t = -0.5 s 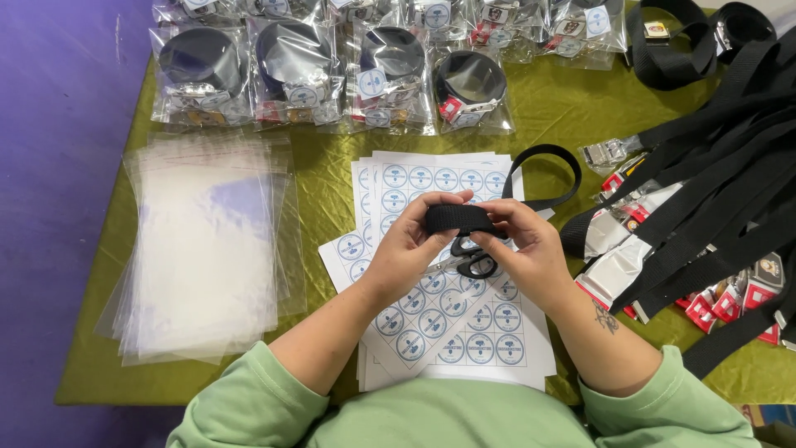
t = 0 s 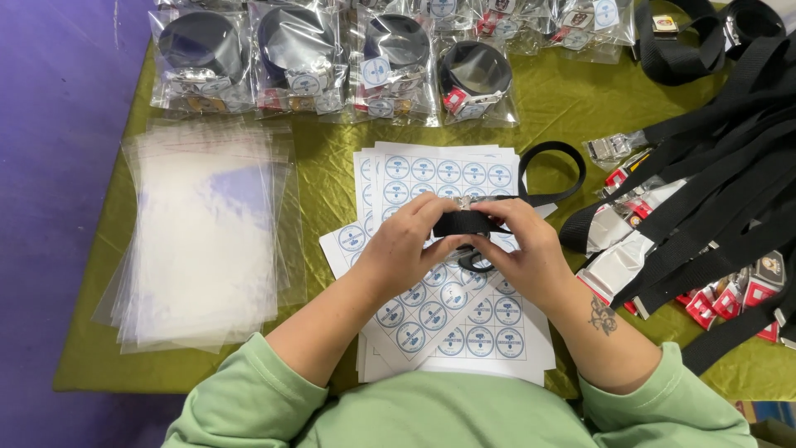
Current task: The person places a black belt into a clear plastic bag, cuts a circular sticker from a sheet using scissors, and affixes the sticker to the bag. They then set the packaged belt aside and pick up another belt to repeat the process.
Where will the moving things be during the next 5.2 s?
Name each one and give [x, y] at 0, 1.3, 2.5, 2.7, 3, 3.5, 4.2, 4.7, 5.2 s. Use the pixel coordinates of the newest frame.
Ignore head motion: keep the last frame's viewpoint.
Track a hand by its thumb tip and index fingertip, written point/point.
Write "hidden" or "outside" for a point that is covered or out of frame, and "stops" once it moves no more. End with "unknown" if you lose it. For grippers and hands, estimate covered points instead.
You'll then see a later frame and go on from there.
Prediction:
black webbing belt with silver buckle: [465, 223] [476, 230] [481, 233] [478, 235] [488, 221] [483, 208] [475, 212] [474, 201] [468, 225]
left hand: [463, 233]/[461, 209] [463, 242]/[473, 200] [472, 251]/[473, 209] [467, 248]/[473, 219] [465, 237]/[467, 204] [464, 225]/[467, 200] [451, 222]/[455, 190] [455, 216]/[459, 194] [455, 243]/[461, 205]
right hand: [470, 233]/[474, 202] [473, 247]/[474, 217] [487, 246]/[490, 230] [482, 246]/[484, 227] [492, 229]/[503, 216] [492, 224]/[496, 196] [485, 230]/[484, 198] [491, 224]/[492, 188] [478, 243]/[472, 202]

